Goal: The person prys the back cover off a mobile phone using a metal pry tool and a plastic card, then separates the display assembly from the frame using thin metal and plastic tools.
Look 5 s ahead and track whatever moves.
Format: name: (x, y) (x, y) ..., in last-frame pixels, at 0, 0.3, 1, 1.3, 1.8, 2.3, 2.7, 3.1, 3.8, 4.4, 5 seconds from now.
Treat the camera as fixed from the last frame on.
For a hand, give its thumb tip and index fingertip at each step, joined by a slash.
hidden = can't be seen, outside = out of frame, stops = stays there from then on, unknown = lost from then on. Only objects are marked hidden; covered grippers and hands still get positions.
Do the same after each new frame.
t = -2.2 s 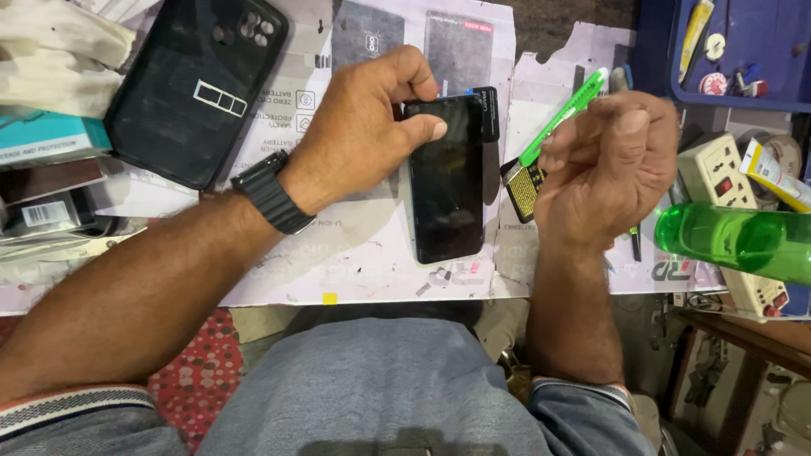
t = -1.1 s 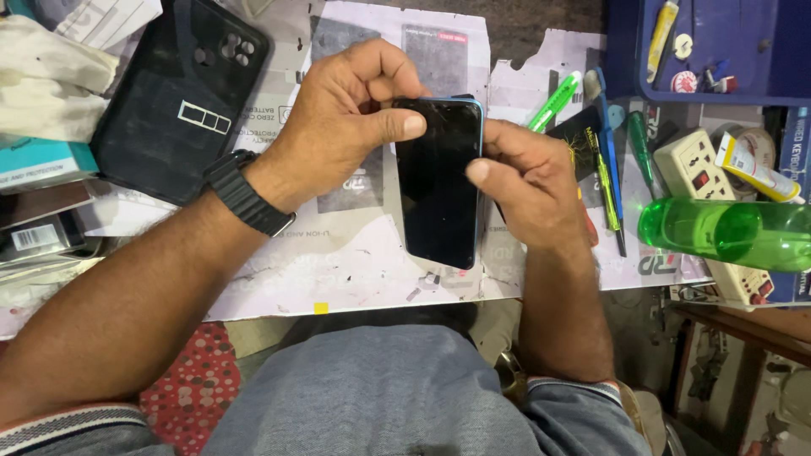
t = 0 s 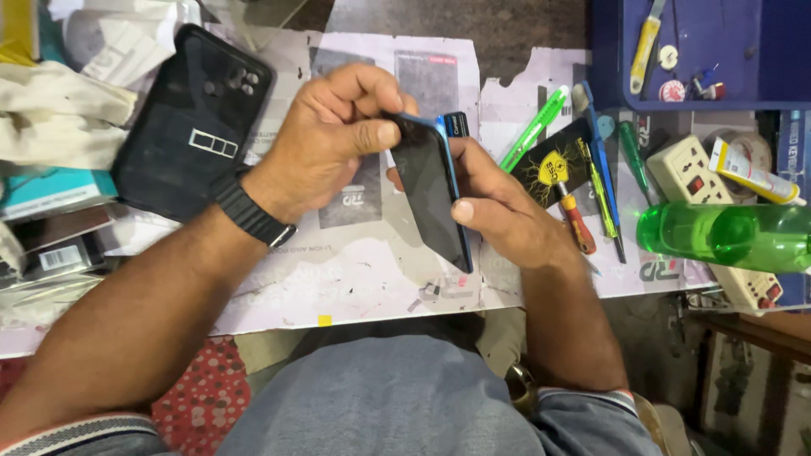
blue-edged smartphone: (431, 190) (428, 196) (426, 197) (426, 199) (430, 192) (431, 193) (435, 193) (436, 195) (437, 188) (423, 171) (425, 164)
left hand: (392, 135)/(392, 107) (400, 134)/(403, 111) (402, 136)/(404, 110) (410, 139)/(411, 110) (418, 162)/(414, 103) (414, 162)/(412, 106) (417, 163)/(414, 107) (416, 163)/(407, 106) (420, 158)/(407, 85) (429, 135)/(432, 116) (434, 149)/(442, 111)
right hand: (457, 209)/(417, 155) (450, 218)/(418, 145) (444, 219)/(418, 149) (442, 219)/(417, 148) (435, 204)/(424, 134) (432, 206)/(423, 134) (436, 206)/(424, 135) (435, 207)/(424, 137) (443, 203)/(431, 138) (615, 155)/(615, 151) (590, 246)/(598, 234)

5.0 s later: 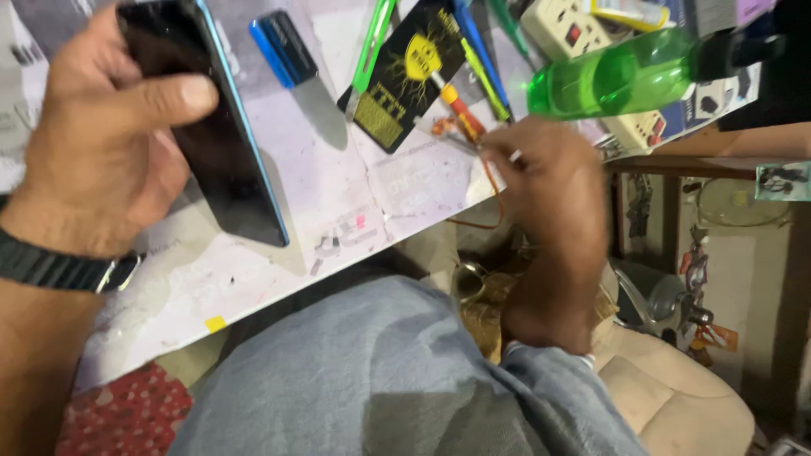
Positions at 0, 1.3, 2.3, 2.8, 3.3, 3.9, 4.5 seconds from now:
blue-edged smartphone: (209, 124) (201, 137) (165, 169) (156, 175) (155, 160) (147, 168) (141, 172)
metal pry tool with blue and black handle: (299, 79) (299, 79) (248, 100) outside (325, 100) (318, 84) (299, 119)
left hand: (208, 100)/(198, 35) (193, 98)/(181, 41) (132, 116)/(137, 41) (133, 141)/(124, 73) (161, 140)/(123, 86) (110, 121)/(114, 79) (123, 132)/(117, 76)
right hand: (483, 155)/(487, 140) (390, 99)/(400, 57) (263, 124)/(229, 26) (283, 17)/outside (300, 63)/(317, 19) (258, 50)/(281, 7) (236, 75)/(256, 47)

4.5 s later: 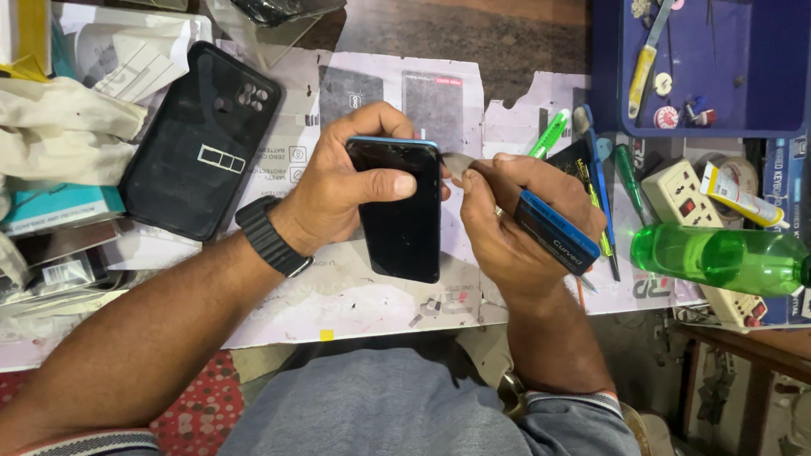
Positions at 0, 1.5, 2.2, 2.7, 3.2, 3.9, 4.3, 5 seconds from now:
blue-edged smartphone: (399, 208) (400, 204) (401, 206) (403, 212) (404, 219) (406, 230) (403, 229) (392, 210)
metal pry tool with blue and black handle: (521, 209) (523, 190) (530, 187) (534, 192) (532, 194) (538, 163) (534, 165) (517, 170)
left hand: (410, 184)/(410, 152) (405, 163)/(431, 133) (408, 164)/(434, 134) (411, 172)/(439, 144) (422, 188)/(443, 159) (428, 188)/(451, 176) (424, 182)/(444, 173) (401, 147)/(419, 138)
right hand: (475, 170)/(511, 163) (463, 163)/(486, 158) (465, 164)/(489, 158) (468, 161)/(491, 157) (466, 168)/(492, 161) (473, 167)/(493, 163) (471, 164)/(488, 162) (455, 170)/(471, 162)

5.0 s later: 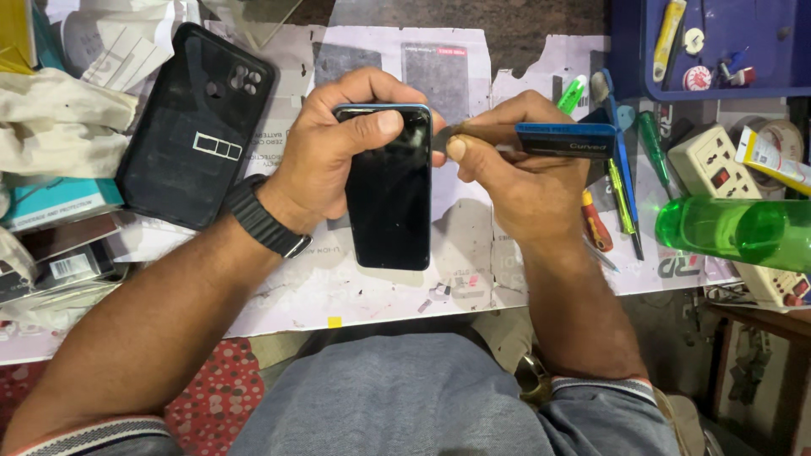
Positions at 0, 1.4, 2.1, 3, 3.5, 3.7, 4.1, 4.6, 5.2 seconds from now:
blue-edged smartphone: (389, 187) (370, 144) (362, 143) (377, 160) (387, 181) (393, 190) (385, 168) (380, 168) (371, 159)
metal pry tool with blue and black handle: (522, 139) (495, 140) (489, 155) (490, 145) (508, 137) (525, 128) (511, 140) (507, 154) (499, 152)
left hand: (394, 119)/(415, 109) (333, 56)/(355, 63) (324, 56)/(343, 58) (358, 80)/(377, 77) (387, 108)/(408, 99) (401, 118)/(418, 112) (365, 81)/(389, 72) (362, 84)/(386, 72) (346, 73)/(368, 63)
right hand: (457, 142)/(474, 133) (437, 160)/(450, 152) (442, 181)/(448, 174) (444, 177)/(449, 169) (448, 157)/(464, 149) (461, 139)/(478, 130) (449, 144)/(465, 135) (445, 153)/(463, 146) (437, 155)/(454, 149)

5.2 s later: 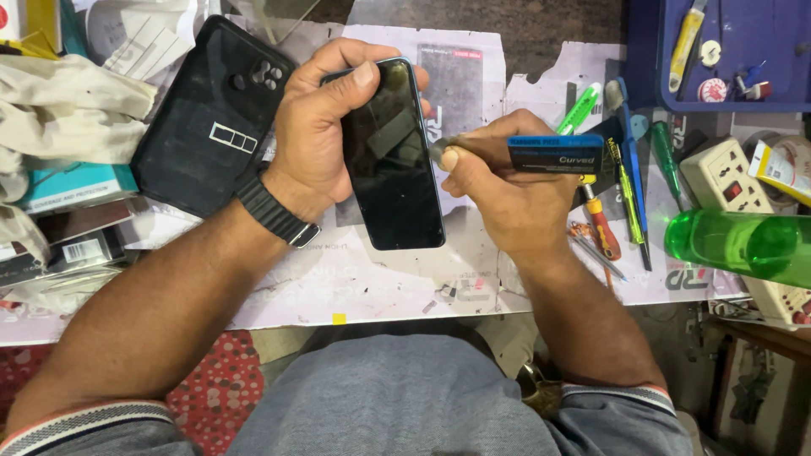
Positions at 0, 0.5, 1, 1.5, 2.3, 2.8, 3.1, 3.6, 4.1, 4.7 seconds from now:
blue-edged smartphone: (389, 155) (392, 158) (383, 138) (394, 154) (417, 168) (418, 148) (419, 167) (388, 149) (403, 146) (405, 135)
metal pry tool with blue and black handle: (514, 153) (513, 151) (506, 152) (510, 131) (529, 128) (517, 132) (537, 165) (508, 152) (505, 158) (509, 167)
left hand: (370, 69)/(391, 61) (375, 73)/(398, 66) (355, 51)/(372, 50) (379, 73)/(396, 70) (410, 127)/(419, 110) (401, 108)/(414, 93) (400, 115)/(414, 95) (396, 91)/(394, 62) (420, 171)/(403, 22) (427, 159)/(388, 31)
right hand: (453, 154)/(470, 148) (455, 151)/(469, 147) (452, 160)/(461, 156) (456, 147)/(465, 139) (478, 128)/(487, 123) (477, 142)/(481, 139) (471, 170)/(472, 164) (445, 151)/(462, 142) (447, 152)/(459, 143) (450, 142)/(467, 139)

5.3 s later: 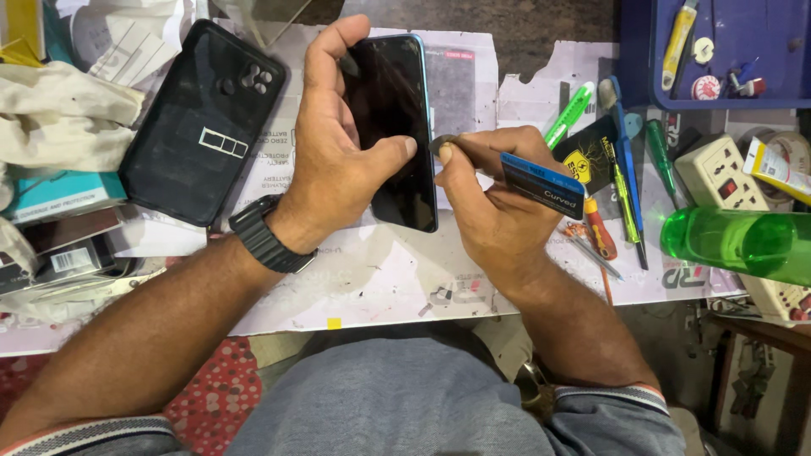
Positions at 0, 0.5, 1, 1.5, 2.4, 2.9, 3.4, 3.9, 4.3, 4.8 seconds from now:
blue-edged smartphone: (393, 132) (390, 123) (388, 131) (392, 127) (395, 137) (395, 144) (398, 149) (402, 149) (400, 149) (397, 154)
metal pry tool with blue and black handle: (507, 170) (493, 176) (513, 155) (518, 153) (518, 156) (509, 175) (506, 190) (505, 196) (506, 194) (513, 182)
left hand: (407, 143)/(361, 35) (417, 133)/(346, 34) (409, 139)/(348, 37) (411, 137)/(353, 36) (404, 147)/(363, 35) (398, 150)/(373, 38) (409, 155)/(384, 43) stops
right hand: (448, 147)/(463, 146) (446, 141)/(464, 144) (444, 149)/(457, 142) (452, 143)/(465, 132) (444, 157)/(456, 148) (451, 172)/(463, 157) (446, 183)/(462, 167) (460, 166)/(487, 154) (463, 161)/(491, 152) (461, 158)/(480, 155)

